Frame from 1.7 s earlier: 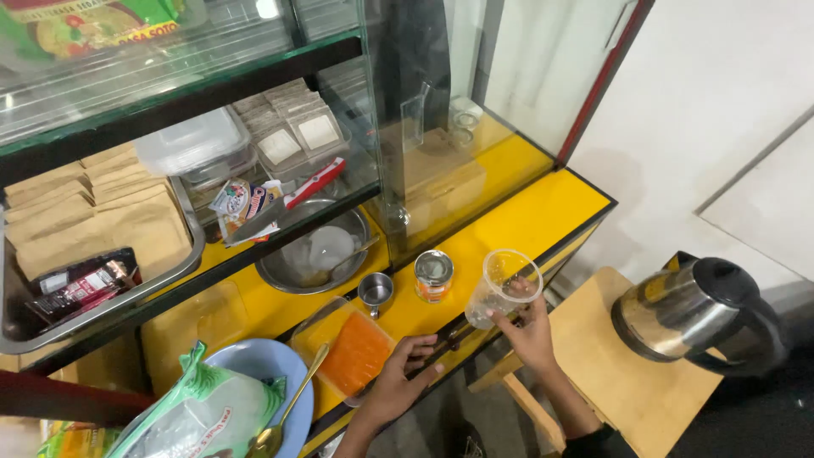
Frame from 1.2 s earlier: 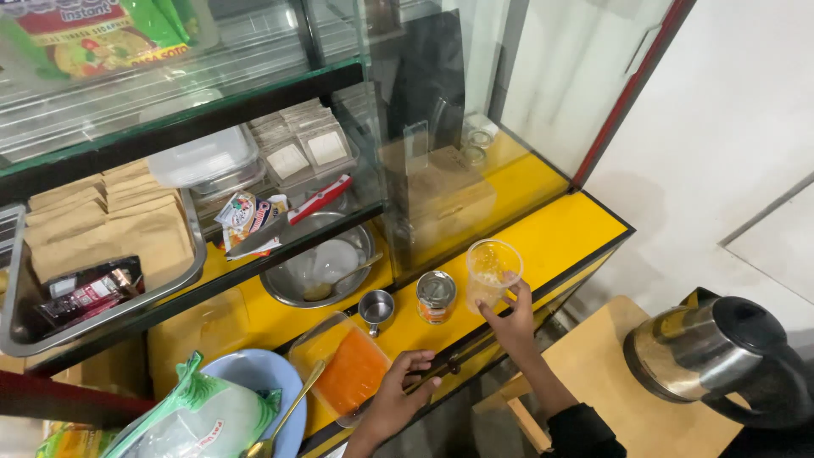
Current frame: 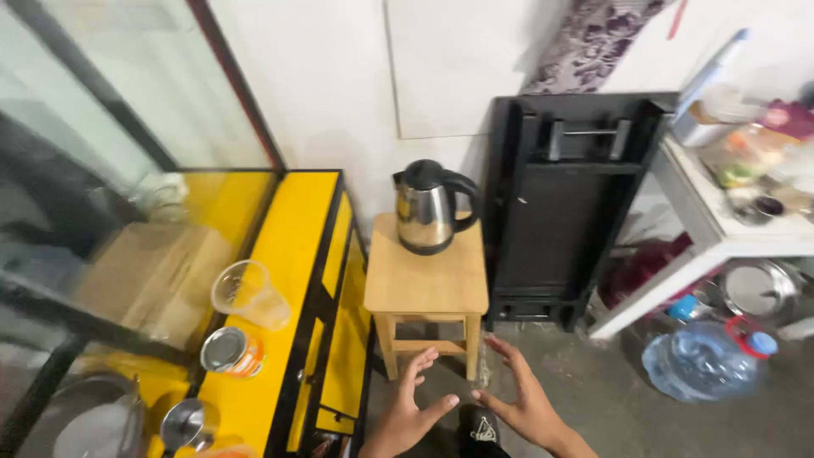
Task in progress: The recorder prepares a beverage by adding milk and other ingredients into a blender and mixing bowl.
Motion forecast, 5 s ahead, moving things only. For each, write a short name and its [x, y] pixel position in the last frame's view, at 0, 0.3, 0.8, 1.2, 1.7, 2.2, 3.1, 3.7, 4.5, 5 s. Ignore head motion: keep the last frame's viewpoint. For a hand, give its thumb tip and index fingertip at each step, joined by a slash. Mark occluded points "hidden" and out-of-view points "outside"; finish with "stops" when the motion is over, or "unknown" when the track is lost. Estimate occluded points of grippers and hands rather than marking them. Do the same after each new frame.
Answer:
purple-topped GMP sugar bag: [753, 148] [753, 148] [753, 148] [753, 148] [753, 148] [770, 154] [740, 129] [693, 219] [530, 390] outside
left hand: [453, 399]/[430, 350] [564, 381]/[539, 326] [734, 360]/[702, 306] [769, 321]/[747, 284] [754, 197]/[736, 181] [738, 160]/[730, 151] [705, 161]/[692, 150] [723, 235]/[687, 194] [605, 428]/[552, 411] outside
right hand: [475, 393]/[491, 336] [579, 389]/[600, 337] [743, 367]/[767, 323] [775, 339]/[796, 307] [782, 213]/[795, 200] outside [793, 101]/[780, 106] [752, 170]/[735, 178] [612, 389]/[561, 347] outside

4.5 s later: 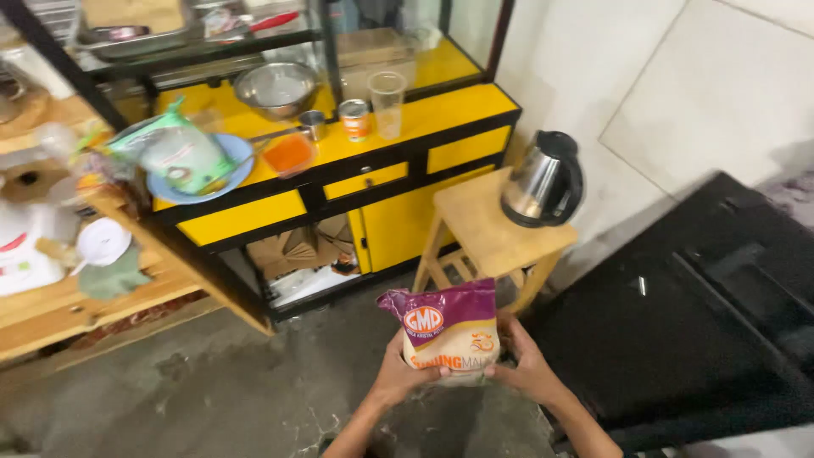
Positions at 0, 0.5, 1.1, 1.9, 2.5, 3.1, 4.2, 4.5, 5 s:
purple-topped GMP sugar bag: [448, 332] [271, 321] [125, 305] [37, 199] outside outside outside outside outside
left hand: [447, 370]/[435, 327] [230, 364]/[216, 322] [57, 329]/[35, 307] outside outside outside outside outside outside
right hand: [484, 369]/[490, 314] [287, 369]/[293, 327] [152, 335]/[152, 298] [59, 211]/[66, 213] [10, 173]/[40, 171] outside/[13, 150] outside outside outside

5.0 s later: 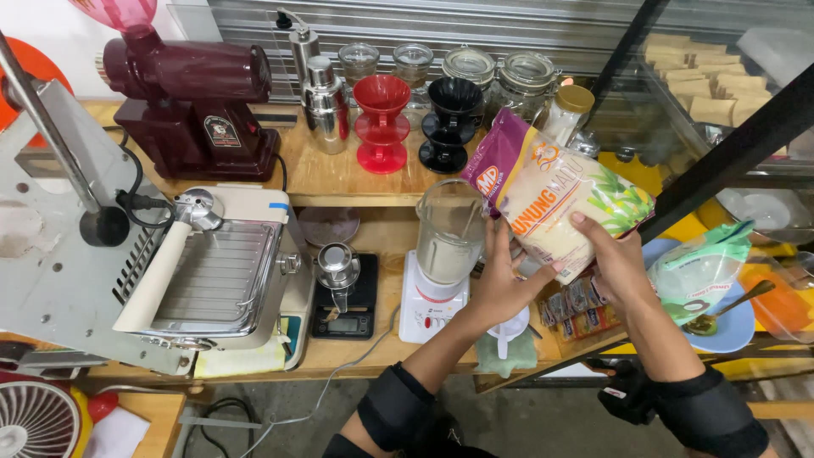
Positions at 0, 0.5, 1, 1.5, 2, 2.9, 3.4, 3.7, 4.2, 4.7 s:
purple-topped GMP sugar bag: [553, 195] [547, 193] [545, 194] [546, 193] [555, 207] [586, 297] [628, 421] [699, 457] [706, 436] [608, 400]
left hand: [559, 267]/[508, 204] [557, 267]/[510, 203] [549, 261]/[497, 205] [548, 259]/[504, 202] [557, 279]/[517, 214] [559, 325]/[539, 266] [609, 435]/[632, 366] outside/[707, 411] [708, 453]/[690, 416] [619, 411]/[591, 369]
right hand: [578, 217]/[581, 200] [569, 218]/[575, 197] [564, 217]/[575, 193] [567, 220]/[577, 196] [595, 231]/[567, 218] [618, 323]/[578, 303] [659, 448]/[604, 421] outside/[648, 450] outside/[722, 454] [603, 452]/[606, 413]

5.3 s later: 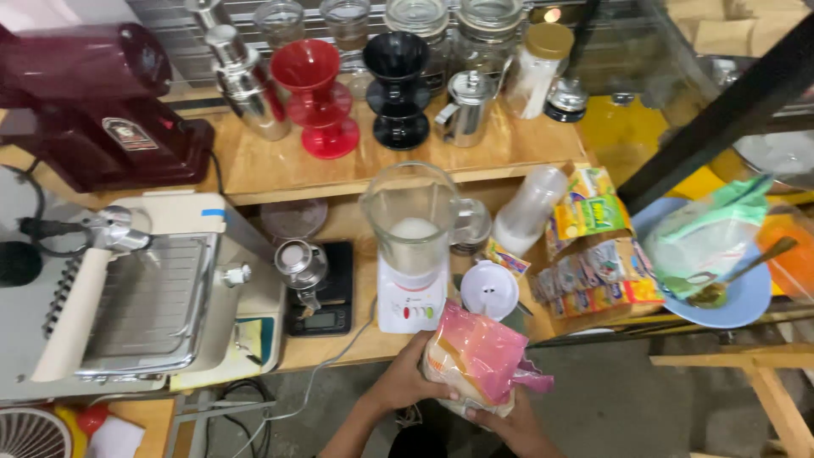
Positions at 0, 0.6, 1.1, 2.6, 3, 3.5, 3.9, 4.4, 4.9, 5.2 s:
purple-topped GMP sugar bag: [477, 361] [375, 286] [355, 262] [347, 274] [347, 274] hidden hidden hidden hidden hidden
left hand: [457, 396]/[448, 333] [382, 332]/[336, 285] [364, 290]/[331, 253] [433, 350]/[439, 319] [505, 388]/[511, 357] outside outside outside outside outside
right hand: [471, 413]/[476, 371] [370, 339]/[378, 321] [360, 311]/[385, 285] [452, 378]/[457, 340] [527, 409]/[534, 368] outside outside outside outside outside

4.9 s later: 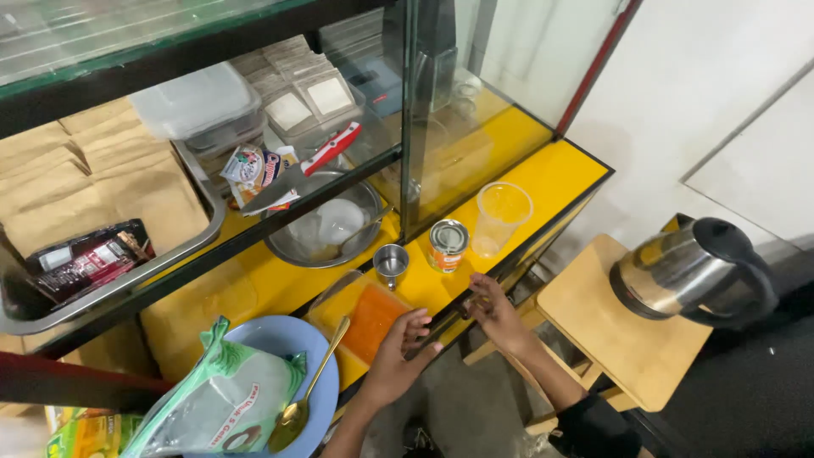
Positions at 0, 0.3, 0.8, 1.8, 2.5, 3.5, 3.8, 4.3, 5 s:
clear plastic cup: [500, 219] [500, 219] [500, 219] [500, 219] [516, 248] [511, 271] [510, 271] [509, 269] [497, 250]
orange condensed milk can: [446, 246] [446, 246] [439, 246] [576, 254] [570, 169] [541, 176] [541, 175] [534, 177] [547, 179]
left hand: [437, 348]/[424, 313] [443, 329]/[427, 300] [443, 314]/[422, 291] [529, 249]/[473, 220] [551, 260]/[506, 220] [544, 285]/[500, 239] [543, 288]/[499, 238] [536, 282]/[497, 239] [522, 261]/[476, 230]
right hand: [469, 307]/[473, 278] [457, 280]/[471, 244] [435, 264]/[451, 228] [572, 281]/[576, 226] [577, 193]/[584, 140] [561, 178]/[547, 165] [558, 176]/[547, 162] [553, 179]/[542, 164] [571, 184]/[554, 162]

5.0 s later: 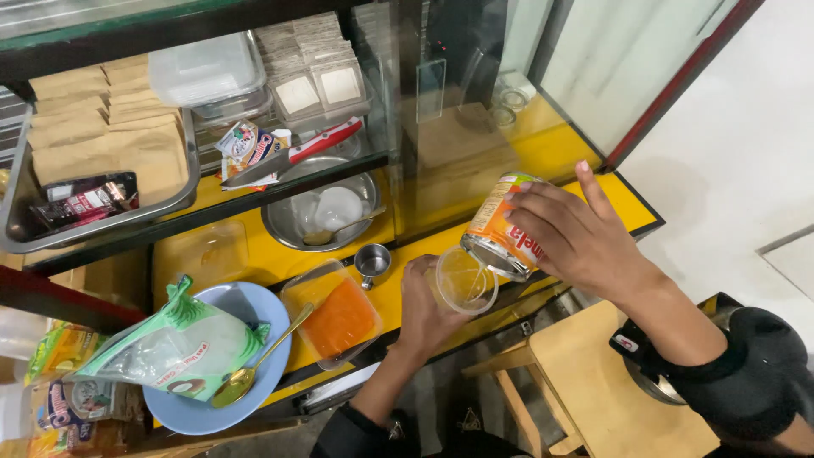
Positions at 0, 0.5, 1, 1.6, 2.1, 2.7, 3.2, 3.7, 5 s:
clear plastic cup: [463, 284] [481, 323] [481, 288] [469, 282] [477, 301] [467, 295] [462, 295] [447, 287] [458, 270]
orange condensed milk can: [509, 226] [510, 216] [501, 224] [524, 220] [510, 230] [516, 227] [497, 234] [497, 233] [399, 366]
left hand: [479, 304]/[434, 259] [482, 344]/[479, 288] [503, 309]/[461, 258] [484, 308]/[450, 260] [491, 333]/[466, 272] [484, 324]/[448, 268] [478, 324]/[445, 269] [468, 310]/[428, 261] [432, 405]/[355, 370]
right hand: [535, 238]/[512, 210] [529, 225]/[514, 201] [526, 237]/[506, 210] [548, 229]/[530, 205] [534, 247]/[518, 211] [517, 266]/[526, 194] [492, 273]/[506, 202] [487, 268]/[500, 207] [415, 405]/[382, 337]

